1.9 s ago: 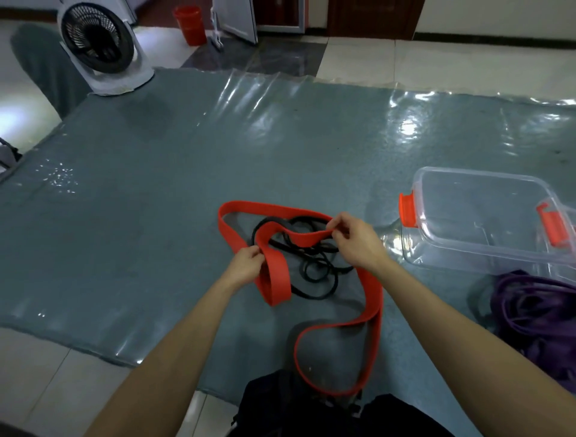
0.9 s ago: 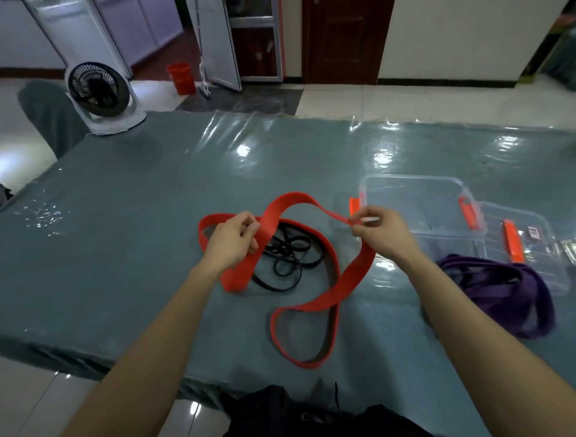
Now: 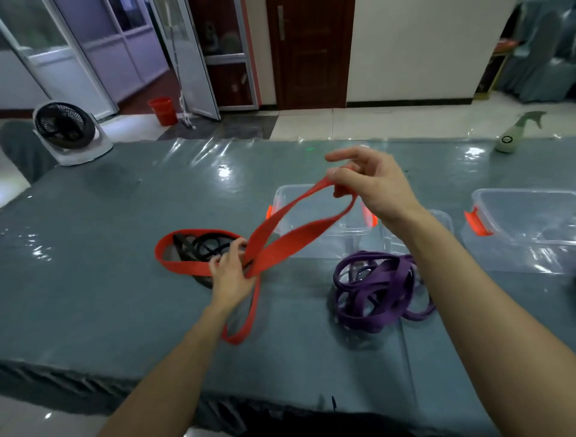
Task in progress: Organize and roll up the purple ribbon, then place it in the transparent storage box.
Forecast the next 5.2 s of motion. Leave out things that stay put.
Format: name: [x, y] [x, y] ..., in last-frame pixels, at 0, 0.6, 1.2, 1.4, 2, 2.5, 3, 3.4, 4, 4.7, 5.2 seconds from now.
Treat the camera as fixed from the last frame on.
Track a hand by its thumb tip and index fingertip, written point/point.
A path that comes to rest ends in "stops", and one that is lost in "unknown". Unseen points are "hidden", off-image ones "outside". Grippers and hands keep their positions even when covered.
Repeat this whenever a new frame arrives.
wide red elastic band: [261, 248] [207, 236] [222, 185] [213, 164] [211, 118] [241, 73] [322, 105] [421, 136] outside outside outside
left hand: [257, 272]/[246, 247] [212, 176]/[228, 166] [243, 202]/[238, 181] [229, 199]/[228, 185] [196, 134]/[191, 127] [231, 74]/[228, 60] outside outside outside outside outside
right hand: [330, 176]/[329, 162] [226, 211]/[255, 158] [224, 166]/[234, 152] [224, 132]/[232, 116] [251, 83]/[259, 55] [324, 102]/[321, 94] [324, 91]/[354, 61] [444, 86]/[468, 107] [537, 193]/[566, 164] outside outside

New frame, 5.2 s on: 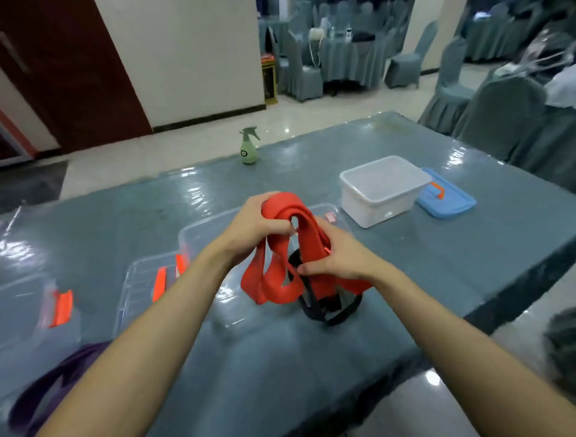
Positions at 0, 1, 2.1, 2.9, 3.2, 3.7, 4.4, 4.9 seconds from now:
wide red elastic band: [290, 252] [471, 232] [478, 201] [419, 233] hidden hidden hidden hidden
left hand: [291, 232]/[296, 216] [428, 206]/[424, 216] [427, 251]/[417, 242] [207, 376]/[193, 370] outside/[97, 431] outside outside outside
right hand: [301, 272]/[298, 235] [445, 269]/[439, 247] [457, 238]/[462, 229] [261, 340]/[255, 325] [181, 377]/[180, 367] outside outside outside

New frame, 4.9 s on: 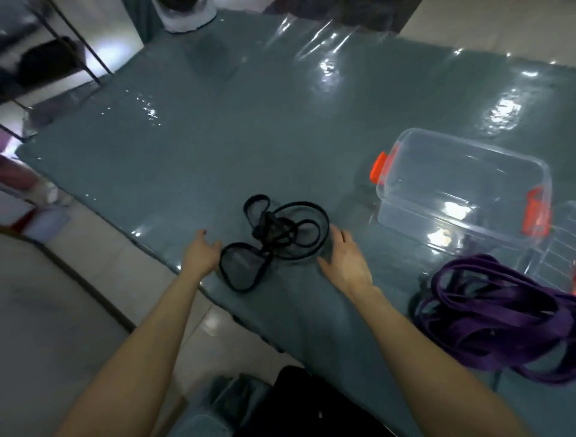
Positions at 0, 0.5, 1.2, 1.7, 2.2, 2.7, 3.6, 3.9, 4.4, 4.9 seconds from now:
thin black elastic band: [275, 236] [276, 238] [272, 133] [350, 222] [433, 304] [435, 298] [462, 250] [470, 332] outside outside
left hand: [219, 242]/[206, 233] [260, 261]/[261, 229] [252, 171]/[255, 119] [357, 244]/[363, 232] [453, 307]/[428, 312] [452, 302]/[482, 275] [436, 243]/[428, 229] [548, 285]/outside outside outside
right hand: [319, 257]/[333, 226] [319, 260]/[323, 253] outside outside outside [473, 327]/[479, 287] [569, 370]/outside [504, 346]/[566, 276] [453, 333]/[482, 287] [513, 344]/[515, 346]

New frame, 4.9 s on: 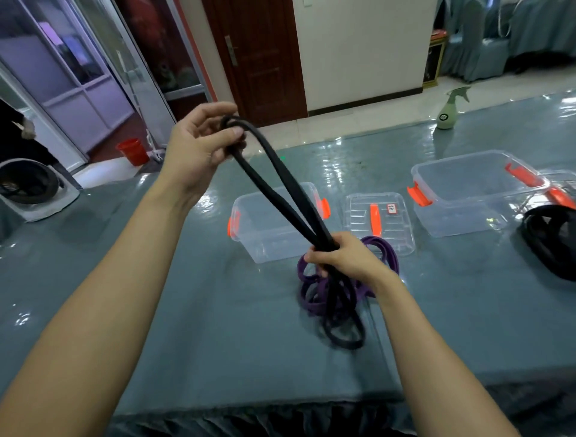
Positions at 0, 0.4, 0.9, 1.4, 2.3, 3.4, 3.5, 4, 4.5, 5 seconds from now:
thin black elastic band: [306, 225] [328, 266] [319, 277] [307, 288] [421, 312] [539, 259] [545, 255] [549, 267] stops
purple ribbon band: [335, 281] [335, 281] [335, 281] [335, 281] [335, 281] [335, 281] [335, 281] [335, 281] [335, 276] [323, 253]
left hand: [238, 138]/[236, 114] [278, 296]/[276, 253] [320, 264]/[317, 264] [319, 308]/[321, 278] [412, 306]/[413, 303] [528, 276]/[518, 269] [500, 276]/[493, 268] [334, 291]/[328, 284] [307, 286]/[303, 275] [286, 245]/[281, 227]
right hand: [307, 258]/[315, 262] [325, 262]/[329, 257] [331, 281]/[331, 270] [292, 262]/[300, 255] [476, 280]/[485, 280] outside outside [399, 283]/[396, 274] [356, 260]/[364, 254] [349, 262]/[355, 255]

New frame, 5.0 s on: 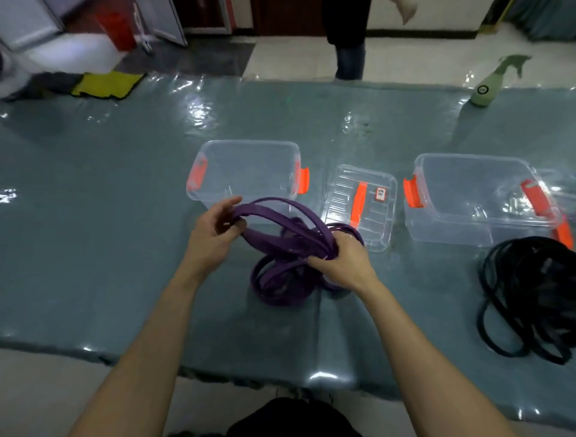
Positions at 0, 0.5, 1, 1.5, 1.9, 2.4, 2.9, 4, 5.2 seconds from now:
purple ribbon band: [284, 241] [214, 220] [82, 186] [106, 217] [127, 240] [130, 241] [126, 215] [56, 84] [103, 3]
second purple ribbon band: [311, 268] [299, 256] stops
left hand: [243, 225]/[242, 202] [138, 176]/[138, 154] [4, 147]/[4, 130] [62, 212]/[66, 199] [104, 261]/[100, 231] [158, 257]/[162, 242] [108, 204]/[111, 208] [113, 21]/[114, 7] outside
right hand: [308, 260]/[317, 251] [250, 239]/[256, 205] [146, 188]/[148, 180] [158, 224]/[166, 214] [204, 258]/[210, 262] [175, 262]/[196, 271] [177, 202]/[166, 201] outside outside

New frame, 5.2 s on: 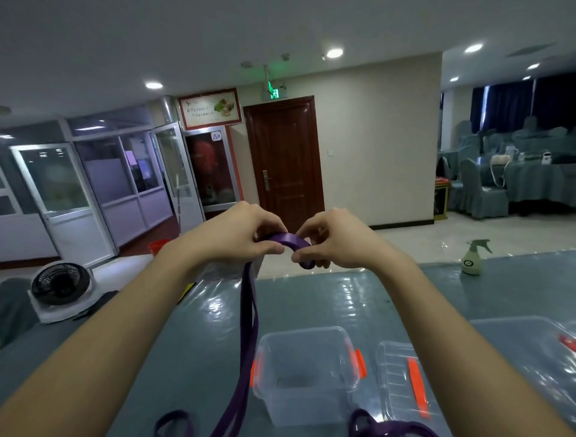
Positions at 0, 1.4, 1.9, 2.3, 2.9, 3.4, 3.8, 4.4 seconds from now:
purple ribbon band: [270, 270] [304, 348] [321, 324] [313, 329] [308, 340] [312, 328] [305, 343] [315, 323]
left hand: [285, 246]/[289, 235] [307, 331]/[315, 322] [318, 331]/[322, 308] [311, 333]/[310, 316] [307, 342]/[312, 324] [314, 337]/[310, 318] [301, 352]/[303, 337] [311, 332]/[310, 314]
right hand: [293, 256]/[296, 241] [315, 342]/[321, 318] [333, 315]/[334, 307] [322, 328]/[325, 316] [314, 341]/[318, 329] [319, 331]/[324, 309] [303, 351]/[312, 336] [318, 332]/[324, 314]

